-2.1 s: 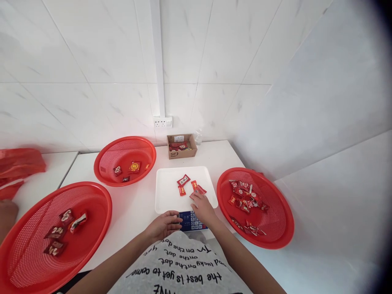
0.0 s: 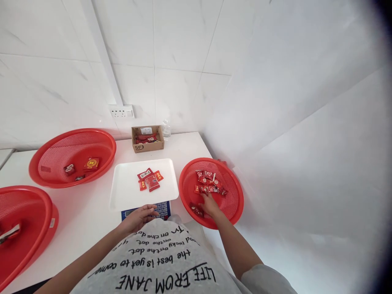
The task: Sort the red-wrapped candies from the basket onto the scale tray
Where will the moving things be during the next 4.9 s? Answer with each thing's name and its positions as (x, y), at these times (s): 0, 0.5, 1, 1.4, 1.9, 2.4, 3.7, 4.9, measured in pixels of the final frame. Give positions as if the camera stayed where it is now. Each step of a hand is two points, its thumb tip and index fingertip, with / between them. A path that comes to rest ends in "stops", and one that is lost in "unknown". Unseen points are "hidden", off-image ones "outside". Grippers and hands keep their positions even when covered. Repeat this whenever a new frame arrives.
handful of red candies: hidden hidden hidden hidden (211, 194) (213, 193) (176, 222) (154, 216)
left hand: (155, 209)/(156, 208) (160, 206)/(159, 205) (165, 203)/(164, 203) (165, 203)/(163, 203) (163, 204)/(162, 204) (167, 202)/(165, 202) (136, 191)/(136, 180) (152, 224)/(158, 218)
right hand: (201, 204)/(200, 195) (197, 185)/(200, 175) (216, 184)/(214, 179) (197, 188)/(203, 179) (210, 185)/(207, 183) (212, 183)/(211, 180) (173, 214)/(172, 208) (155, 204)/(155, 198)

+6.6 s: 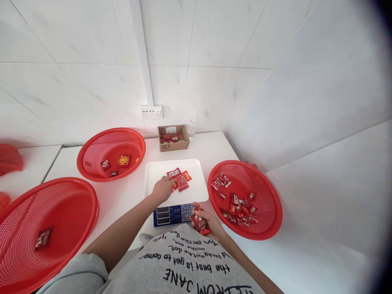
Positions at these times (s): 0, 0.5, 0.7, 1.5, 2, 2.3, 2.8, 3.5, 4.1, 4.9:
small red and yellow candy: (175, 185) (173, 185) (181, 194) (186, 213) (175, 190) (173, 186) stops
small red and yellow candy: (187, 176) (187, 176) (187, 176) (187, 176) (187, 176) (187, 176) (188, 177) (192, 205) (191, 213) (193, 214)
left hand: (171, 186)/(176, 182) (170, 186)/(174, 186) (181, 195)/(181, 194) (187, 210)/(179, 221) (172, 187)/(170, 196) (170, 182)/(168, 186) (183, 176)/(188, 174) (192, 208)/(189, 206) (191, 214)/(185, 224) (190, 208)/(184, 219)
right hand: (195, 212)/(194, 204) (193, 211)/(193, 208) (192, 206)/(191, 205) (189, 207)/(189, 221) (190, 209)/(188, 217) (192, 208)/(189, 216) (194, 208)/(191, 215) (194, 207)/(190, 216) (190, 210)/(188, 221) (196, 206)/(189, 210)

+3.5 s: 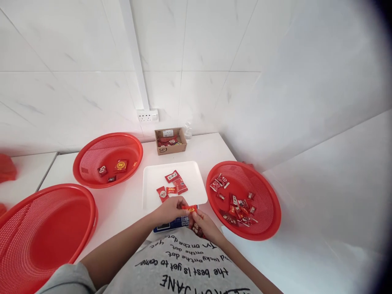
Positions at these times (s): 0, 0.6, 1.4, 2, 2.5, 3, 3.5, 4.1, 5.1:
large red candy packet: (180, 185) (180, 185) (180, 185) (181, 185) (185, 198) (182, 208) (185, 205) stops
small red and yellow candy: (190, 208) (190, 217) (191, 218) (193, 218) (193, 214) (193, 210) (199, 211) stops
left hand: (191, 211)/(187, 210) (190, 217)/(185, 228) (189, 212)/(183, 223) (182, 193)/(187, 185) (182, 195)/(182, 193) (185, 204)/(183, 204) (180, 197)/(184, 203) (180, 198)/(179, 207) (178, 201)/(177, 211)
right hand: (192, 210)/(189, 220) (189, 213)/(188, 225) (195, 209)/(188, 213) (198, 210)/(193, 216) (196, 204)/(194, 201) (187, 209)/(187, 210) (191, 209)/(192, 210) stops

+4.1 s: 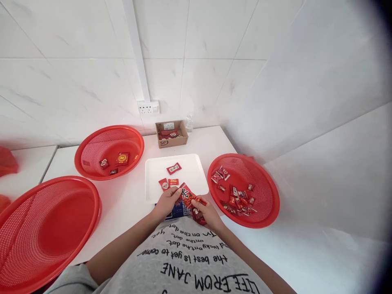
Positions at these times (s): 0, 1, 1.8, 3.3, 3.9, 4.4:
large red candy packet: (187, 195) (186, 194) (185, 172) stops
red candy with round logo: (164, 185) (164, 185) (165, 185) (187, 202) (168, 192) (169, 191)
handful of red candies: (198, 214) (199, 214) (194, 212) hidden (190, 211) (190, 209)
left hand: (183, 188)/(182, 197) (180, 191)/(180, 201) (163, 188)/(165, 185) (183, 193)/(176, 205) (167, 183)/(159, 190) (171, 185)/(174, 180)
right hand: (191, 200)/(194, 202) (193, 197)/(194, 200) (187, 199)/(189, 204) (184, 211)/(189, 219) (182, 206)/(182, 215) (183, 206)/(182, 213)

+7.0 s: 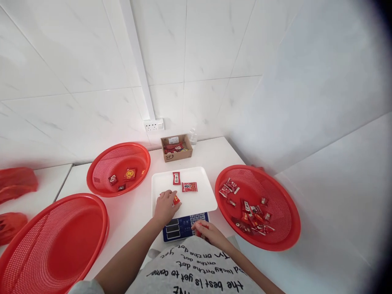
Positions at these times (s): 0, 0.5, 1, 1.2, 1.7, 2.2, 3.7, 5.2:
large red candy packet: (189, 187) (189, 187) (189, 187) (190, 187) (185, 194) (184, 192) (186, 198) (186, 199)
left hand: (178, 201)/(178, 192) (174, 198)/(178, 187) (185, 198)/(185, 187) (189, 192)/(194, 185) (181, 194)/(187, 194) (182, 199)/(175, 185) (187, 205)/(187, 193) (175, 204)/(175, 198)

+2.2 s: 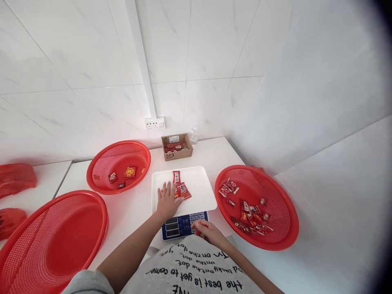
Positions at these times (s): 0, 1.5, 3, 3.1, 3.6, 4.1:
left hand: (182, 197)/(175, 184) (186, 203)/(187, 192) (175, 202)/(175, 196) (171, 202)/(174, 195) (167, 202)/(172, 194) (168, 203)/(172, 190)

